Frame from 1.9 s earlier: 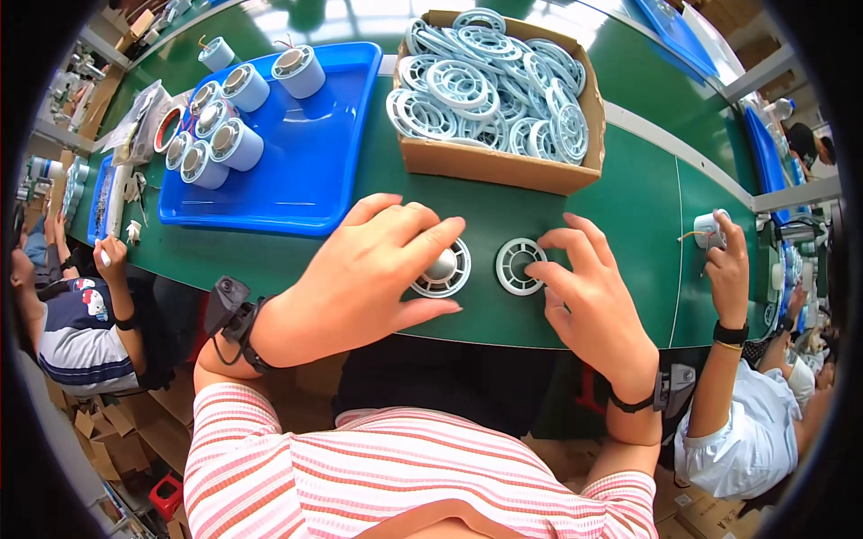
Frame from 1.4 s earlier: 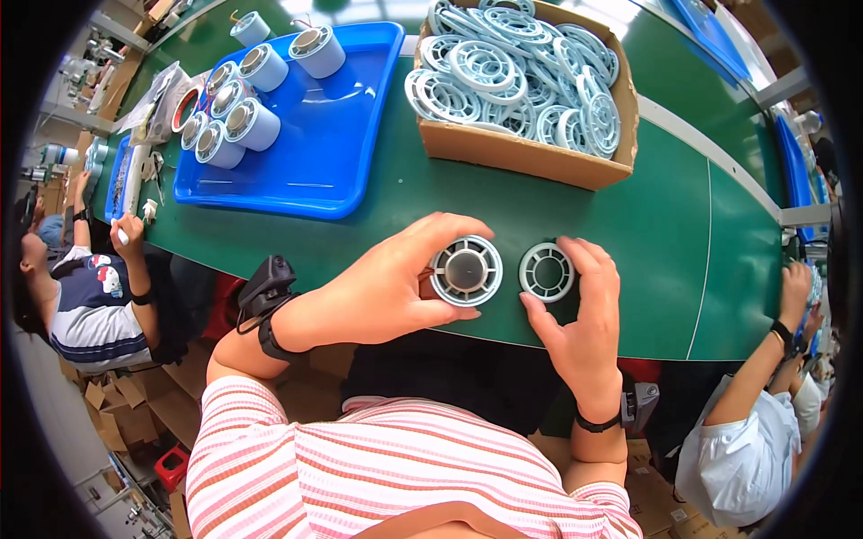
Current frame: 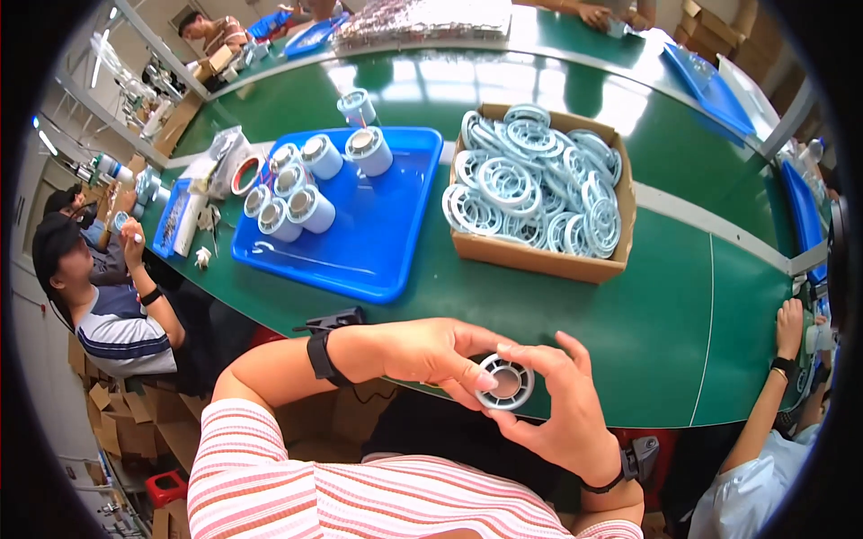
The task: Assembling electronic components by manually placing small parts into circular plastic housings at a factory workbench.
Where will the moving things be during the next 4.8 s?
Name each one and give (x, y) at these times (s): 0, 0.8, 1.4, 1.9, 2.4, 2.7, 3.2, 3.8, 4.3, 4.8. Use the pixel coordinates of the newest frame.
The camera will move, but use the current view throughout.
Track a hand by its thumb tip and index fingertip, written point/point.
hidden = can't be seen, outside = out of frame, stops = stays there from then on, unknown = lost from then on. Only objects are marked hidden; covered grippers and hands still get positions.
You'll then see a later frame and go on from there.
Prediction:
light blue cylindrical motor housing: (500, 379) (655, 301) (710, 286) stops
light blue cylindrical motor housing: (368, 151) (368, 151) (368, 151) (368, 151) (368, 151) (368, 151) (368, 151) (368, 151) (370, 157) (495, 330)
light blue spoked plastic ring: (503, 381) (664, 299) (721, 283) stops
left hand: (496, 385)/(521, 358) (472, 425)/(480, 423) (453, 310)/(458, 301) (441, 293)/(447, 283) (463, 274)/(470, 263) (477, 288)/(483, 275) (468, 341)/(472, 326) (340, 229)/(350, 203) (366, 176)/(382, 140) (491, 357)/(510, 300)
right hand: (499, 411)/(511, 355) (622, 322)/(659, 285) (681, 321)/(717, 319) (680, 315)/(716, 318) (684, 310)/(722, 313) (681, 315)/(714, 313) (664, 322)/(701, 310) (678, 359)/(707, 341) (625, 286)/(628, 258) (609, 214)/(619, 192)

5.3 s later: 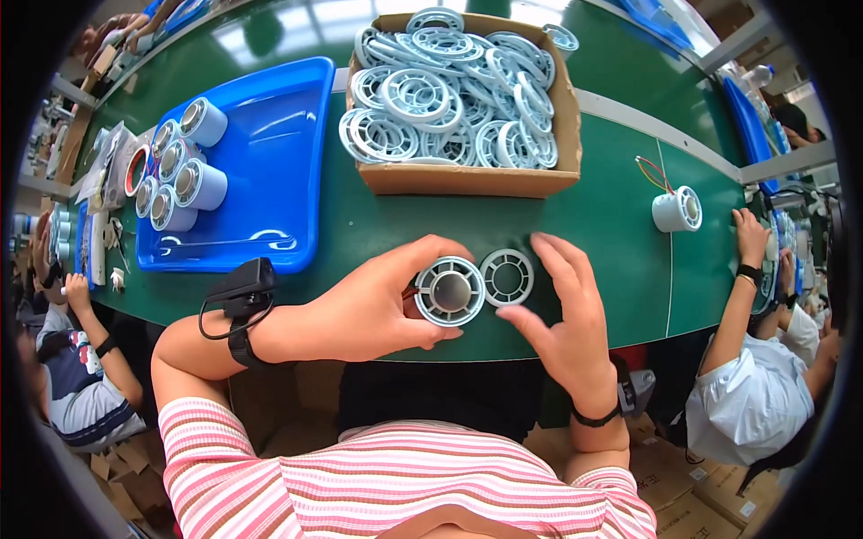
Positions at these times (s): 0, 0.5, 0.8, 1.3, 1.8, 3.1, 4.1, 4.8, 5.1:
light blue cylindrical motor housing: (449, 291) (458, 305) (461, 310) (457, 318) (461, 323) (678, 197) (679, 185) stops
light blue cylindrical motor housing: (200, 185) (200, 185) (200, 185) (200, 185) (200, 185) (205, 173) (423, 243) (457, 287) (455, 300)
light blue spoked plastic ring: (506, 278) (491, 310) (458, 310) (460, 320) (463, 324) (690, 195) (691, 181) stops
light blue spoked plastic ring: hidden hidden hidden hidden hidden hidden (547, 234) (532, 278) (449, 303)
left hand: (454, 336)/(470, 261) (455, 345)/(479, 271) (456, 348)/(480, 279) (449, 355)/(480, 292) (447, 358)/(477, 302) (187, 206)/(203, 146) (420, 279)/(439, 211) (450, 330)/(473, 254) (453, 332)/(474, 256)
right hand: (511, 294)/(521, 250) (487, 343)/(531, 261) (460, 346)/(479, 263) (457, 354)/(469, 279) (470, 355)/(471, 283) (658, 188)/(680, 151) (505, 267)/(514, 243) (512, 313)/(534, 250) (448, 336)/(467, 266)

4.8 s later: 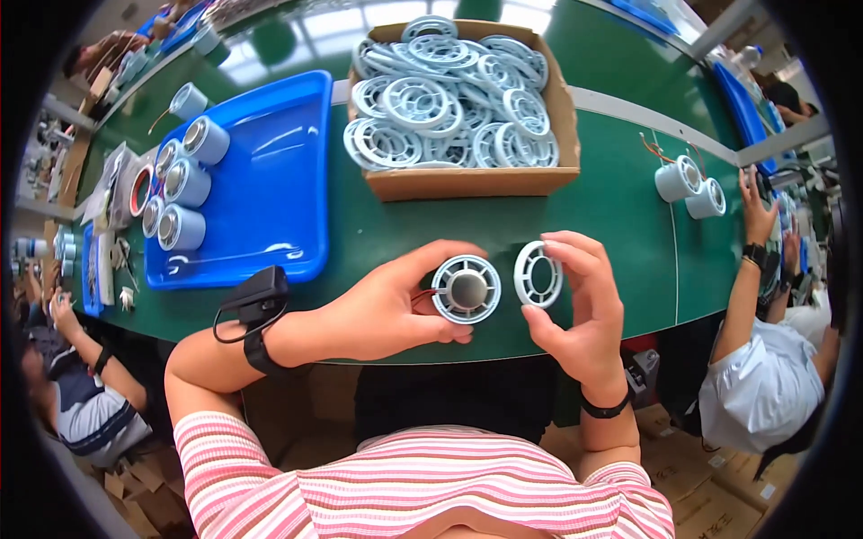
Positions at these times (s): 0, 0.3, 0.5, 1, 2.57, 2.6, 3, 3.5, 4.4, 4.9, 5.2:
light blue cylindrical motor housing: (467, 288) (464, 302) (464, 302) (459, 285) (637, 198) (645, 199) (667, 206) stops
light blue cylindrical motor housing: (186, 182) (186, 182) (186, 182) (186, 182) hidden hidden (174, 176) (177, 158) (436, 288) (455, 294) (463, 308)
light blue spoked plastic ring: (538, 275) (459, 304) (467, 303) (461, 286) (646, 195) (654, 194) (679, 202) stops
light blue spoked plastic ring: hidden hidden hidden hidden hidden hidden (543, 101) (525, 112) (502, 278) (507, 298) (454, 313)
left hand: (461, 331)/(480, 256) (465, 333)/(481, 257) (466, 337)/(482, 260) (447, 314)/(467, 256) (204, 154)/(196, 119) (197, 156)/(189, 121) (183, 179)/(172, 141) (200, 170)/(157, 131) (449, 329)/(456, 257) (457, 339)/(467, 262) (460, 355)/(481, 277)
right hand: (521, 311)/(538, 248) (460, 337)/(475, 266) (463, 331)/(477, 261) (461, 318)/(478, 248) (608, 217)/(634, 176) (616, 213)/(642, 173) (562, 150)/(568, 122) (521, 116)/(521, 99) (505, 300)/(518, 245) (498, 332)/(529, 251) (470, 345)/(460, 269)

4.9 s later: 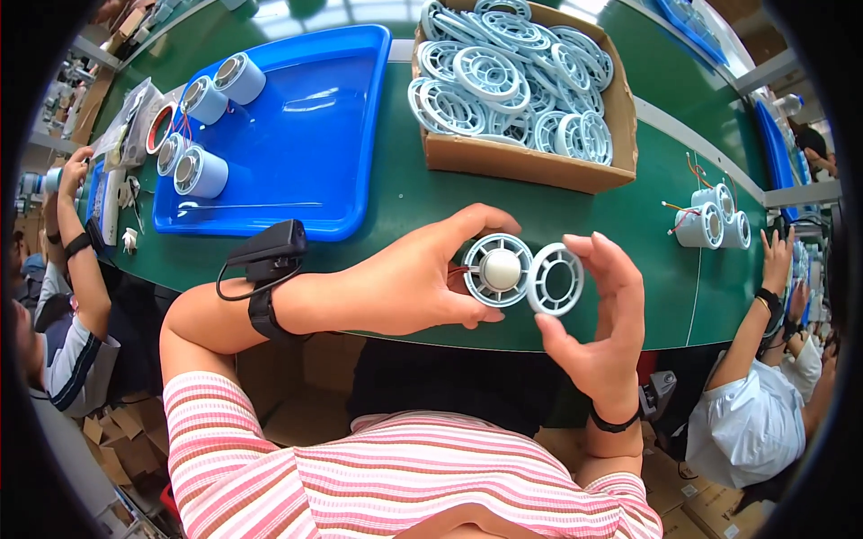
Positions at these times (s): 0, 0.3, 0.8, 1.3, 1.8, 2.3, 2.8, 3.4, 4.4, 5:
light blue cylindrical motor housing: (498, 269) (502, 284) (507, 299) (512, 297) (516, 316) (671, 218) (673, 214) stops
light blue cylindrical motor housing: (201, 172) (201, 172) (201, 172) (201, 172) (201, 172) (196, 180) (366, 208) (471, 261) (500, 291) (504, 287)
light blue spoked plastic ring: (556, 280) (506, 286) (512, 302) (514, 301) (518, 317) (683, 216) (685, 212) stops
light blue spoked plastic ring: hidden hidden hidden hidden hidden hidden (593, 72) (564, 270) (505, 292) (509, 286)
left hand: (495, 317)/(514, 238) (497, 333)/(527, 255) (495, 344)/(531, 280) (503, 329)/(531, 282) (501, 333)/(522, 281) (193, 200)/(208, 147) (360, 239)/(381, 145) (470, 304)/(493, 231) (495, 330)/(523, 255) (497, 325)/(527, 253)
right hand: (535, 315)/(585, 236) (508, 324)/(523, 240) (518, 334)/(524, 268) (517, 338)/(528, 273) (511, 348)/(513, 291) (668, 214)/(677, 177) (579, 86)/(595, 76) (558, 299)/(569, 277) (502, 325)/(524, 245) (495, 319)/(522, 244)

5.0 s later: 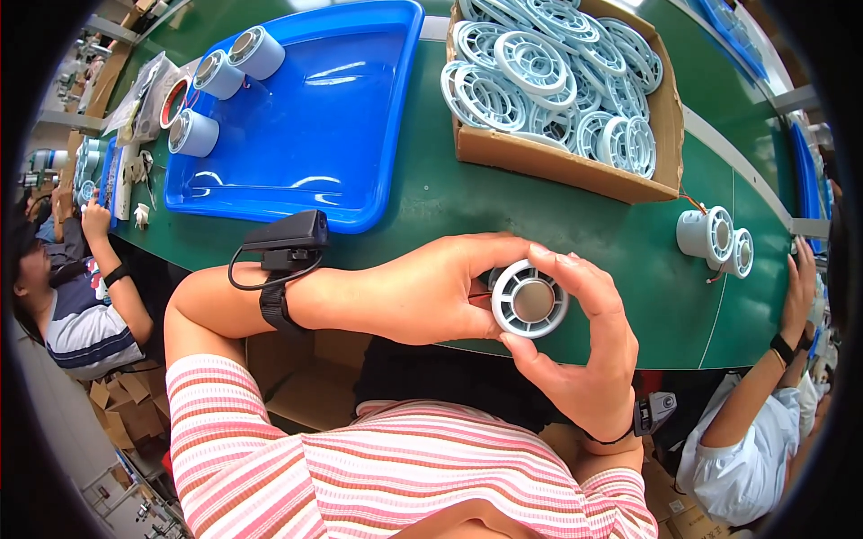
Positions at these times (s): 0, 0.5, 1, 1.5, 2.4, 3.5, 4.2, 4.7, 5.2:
light blue cylindrical motor housing: (526, 298) (510, 299) (642, 227) (729, 233) (741, 237) stops
light blue cylindrical motor housing: (256, 53) (256, 53) (256, 53) (254, 64) (499, 273) (537, 303) (568, 300) (734, 231) (734, 231)
light blue cylindrical motor housing: (193, 133) (193, 133) (193, 133) (193, 133) (193, 133) (193, 133) (193, 133) (226, 137) (490, 232)
light blue spoked plastic ring: (531, 299) (535, 292) (669, 246) (751, 254) (757, 247) stops
light blue spoked plastic ring: hidden hidden hidden hidden (590, 264) (542, 305) (580, 302) (744, 233) (744, 233)
left hand: (515, 335)/(552, 262) (528, 301)/(546, 259) (506, 333)/(537, 277) (249, 85)/(253, 36) (479, 318)/(528, 252) (515, 342)/(553, 270) (482, 282)/(485, 225) (228, 155)/(213, 108) (447, 245)/(501, 175)
right hand: (513, 329)/(551, 262) (512, 324)/(555, 252) (642, 262)/(666, 213) (730, 237)/(754, 206) (620, 293)/(616, 280) (525, 337)/(548, 276) (565, 334)/(592, 287) (660, 166)/(658, 148) (607, 110)/(606, 103)

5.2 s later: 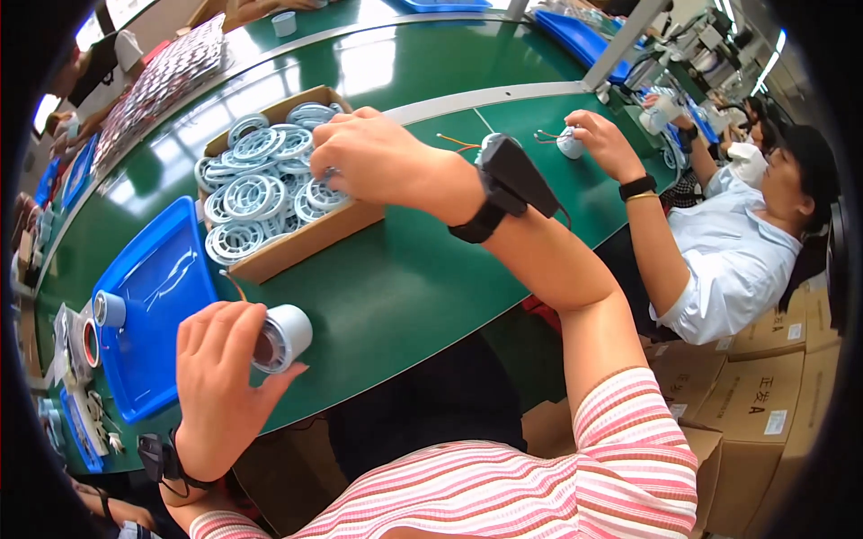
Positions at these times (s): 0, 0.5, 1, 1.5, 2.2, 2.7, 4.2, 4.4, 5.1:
light blue cylindrical motor housing: (279, 337) (327, 334) (324, 332) (321, 348) (351, 348) (366, 349) hidden hidden (459, 189)
light blue cylindrical motor housing: (109, 309) (109, 309) (109, 309) (109, 309) (109, 309) (109, 309) (118, 325) (165, 319) (318, 342)
light blue spoked plastic ring: hidden hidden hidden (344, 210) (390, 311) (327, 360) hidden hidden (467, 178)
left hand: (275, 359)/(251, 305) (348, 359)/(330, 294) (347, 359)/(332, 294) (347, 376)/(333, 307) (363, 383)/(352, 315) (364, 385)/(360, 317) (129, 331)/(110, 298) (182, 339)/(149, 298) (344, 367)/(316, 309)
right hand: (333, 180)/(328, 177) (316, 183)/(307, 184) (308, 188)/(303, 187) (350, 196)/(349, 172) (402, 334)/(376, 284) (353, 385)/(311, 299) (394, 187)/(381, 167) (347, 164)/(343, 155) (406, 307)/(388, 280)

